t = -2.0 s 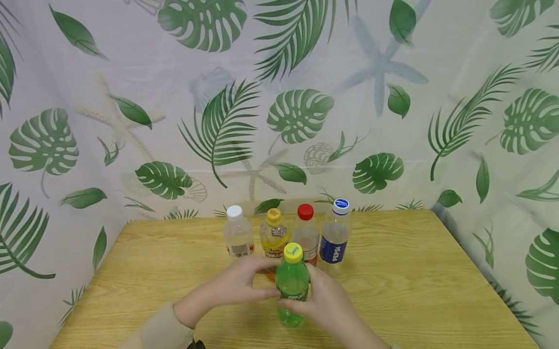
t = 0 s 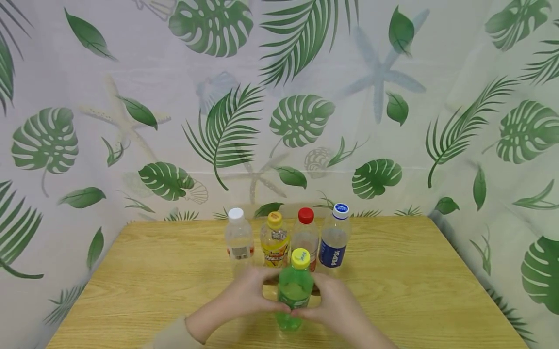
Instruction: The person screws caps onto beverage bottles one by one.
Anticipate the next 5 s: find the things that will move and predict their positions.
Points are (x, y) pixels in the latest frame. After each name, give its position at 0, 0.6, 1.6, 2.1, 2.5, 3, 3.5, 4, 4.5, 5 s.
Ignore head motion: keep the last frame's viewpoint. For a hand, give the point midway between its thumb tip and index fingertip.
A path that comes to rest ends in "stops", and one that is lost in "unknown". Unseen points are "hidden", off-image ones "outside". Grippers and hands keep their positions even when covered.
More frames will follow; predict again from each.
green soda bottle with yellow cap: (295, 289) (315, 286) (355, 279) (365, 274) (375, 269) (377, 258) (377, 250) (375, 242) (370, 238) hidden
left hand: (301, 285) (318, 281) (349, 274) (355, 268) (366, 266) (369, 262) (372, 250) (369, 244) (366, 243) unknown
right hand: (298, 289) (315, 285) (353, 278) (363, 274) (373, 270) (375, 259) (376, 251) (374, 245) (369, 242) unknown

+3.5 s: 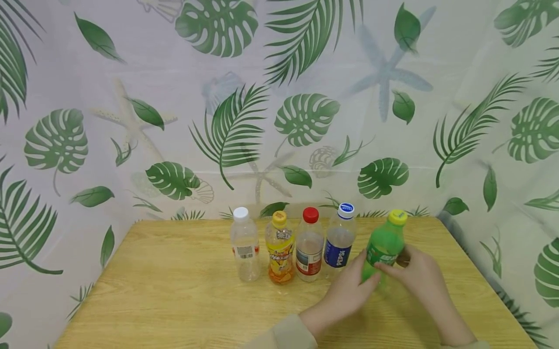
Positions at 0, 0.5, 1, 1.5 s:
green soda bottle with yellow cap: (383, 250) (382, 242) (376, 238) hidden
right hand: (382, 252) (380, 246) (375, 243) unknown

